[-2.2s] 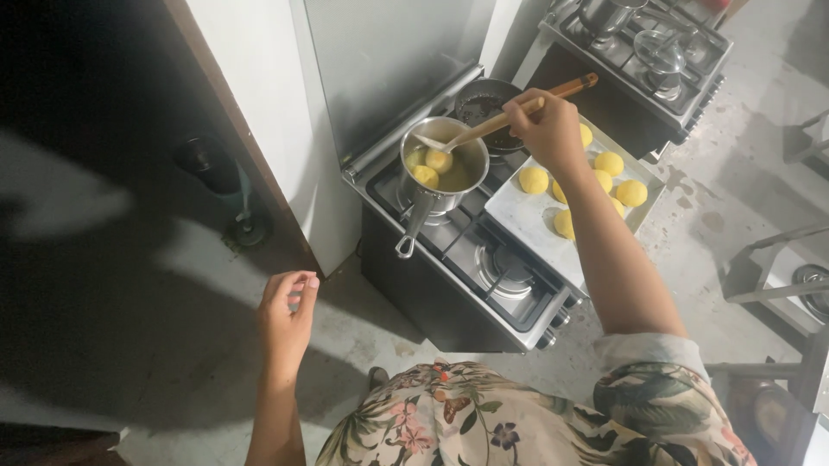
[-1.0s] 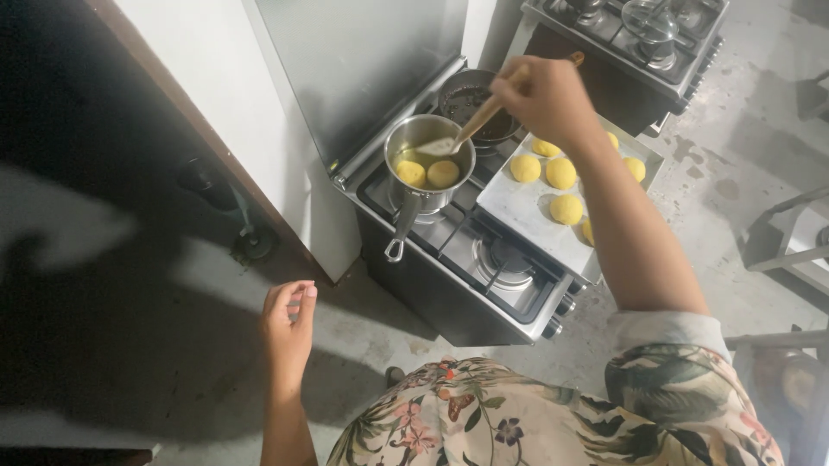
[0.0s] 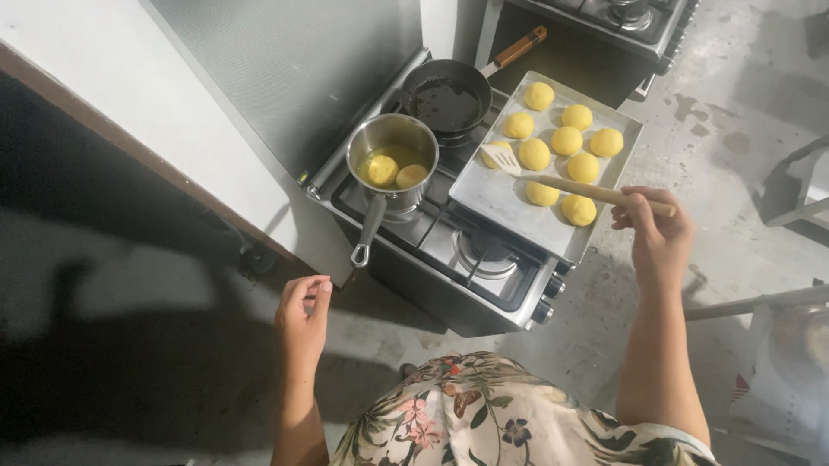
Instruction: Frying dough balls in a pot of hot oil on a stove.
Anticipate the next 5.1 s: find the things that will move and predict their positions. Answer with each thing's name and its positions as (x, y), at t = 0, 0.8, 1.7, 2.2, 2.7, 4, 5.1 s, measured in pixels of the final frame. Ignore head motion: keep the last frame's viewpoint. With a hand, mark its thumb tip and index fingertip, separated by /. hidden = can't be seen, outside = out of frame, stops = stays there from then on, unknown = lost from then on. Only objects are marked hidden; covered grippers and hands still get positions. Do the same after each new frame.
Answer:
slotted spatula with wooden handle: (576, 188) (590, 180) (593, 185) (592, 187) (591, 185) (542, 155) (444, 117)
left hand: (327, 283)/(325, 278) (360, 277)/(357, 272) (364, 278)/(361, 273) (364, 279)/(361, 274) (362, 279)/(359, 274) (357, 278)/(354, 274) (316, 302)/(314, 298)
right hand: (636, 196)/(626, 191) (655, 196)/(645, 189) (660, 200)/(649, 192) (659, 201)/(649, 193) (658, 199)/(647, 193) (599, 174)/(599, 167) (468, 98)/(463, 89)

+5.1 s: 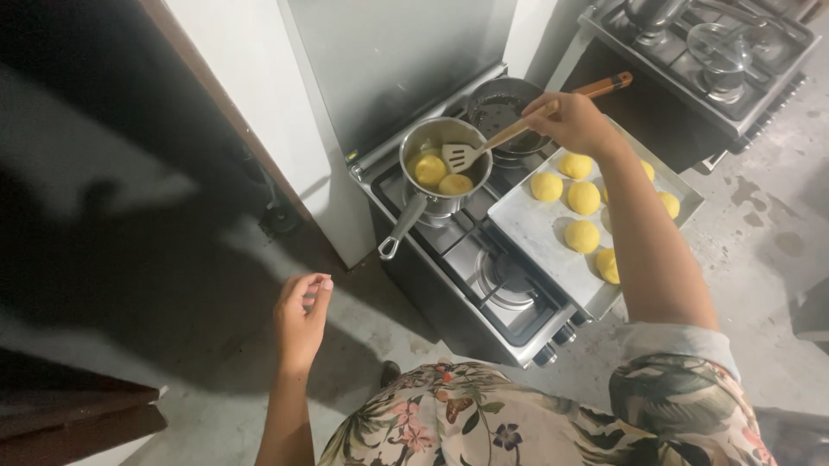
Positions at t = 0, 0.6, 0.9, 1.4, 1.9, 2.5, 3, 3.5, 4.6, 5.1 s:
slotted spatula with wooden handle: (501, 136) (493, 145) (504, 138) (503, 134) (503, 142) (505, 132) (505, 134) (509, 137) (506, 148) (520, 144)
right hand: (530, 124)/(527, 114) (534, 125)/(529, 123) (547, 110)/(542, 110) (535, 118)/(531, 112) (542, 117)/(537, 116) (546, 108)/(537, 105) (544, 96)/(535, 101) (559, 92)/(552, 101) (542, 140)/(537, 135) (568, 126)/(561, 126)

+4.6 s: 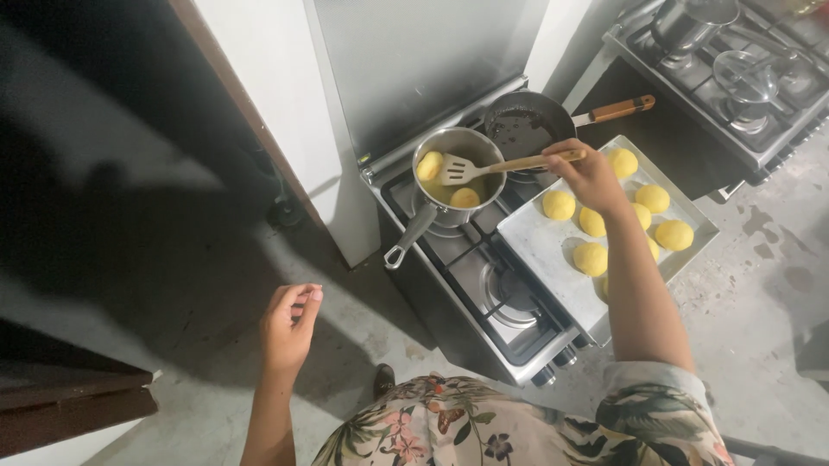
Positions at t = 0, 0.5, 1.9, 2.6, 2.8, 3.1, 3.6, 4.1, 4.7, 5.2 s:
yellow dough ball: (430, 166) (427, 175) (450, 167) stops
yellow dough ball: (465, 198) (465, 198) (465, 198) (465, 198) (441, 196) (434, 191) (442, 193) stops
right hand: (548, 159)/(544, 154) (576, 148)/(569, 146) (531, 205)/(530, 187) (522, 166)/(517, 151) (543, 125)/(540, 119) (553, 130)/(550, 131) (557, 147)/(555, 140) (560, 148)/(560, 141) (560, 159)/(561, 145) (538, 158)/(539, 145)

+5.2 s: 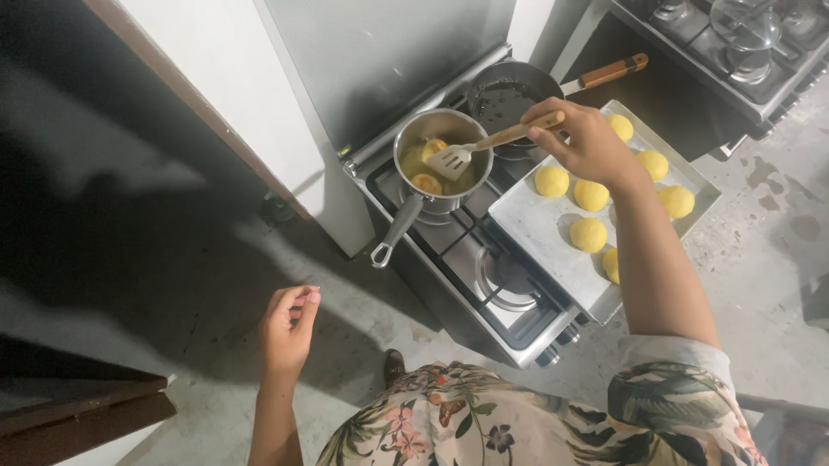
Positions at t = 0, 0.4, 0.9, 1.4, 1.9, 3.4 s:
slotted spatula with wooden handle: (496, 140) (490, 142) (529, 105) (526, 118) (514, 136) (504, 146)
right hand: (528, 135)/(528, 121) (521, 129)/(520, 116) (567, 95)/(572, 85) (563, 106)/(569, 98) (547, 133)/(549, 118) (558, 117)/(550, 117)

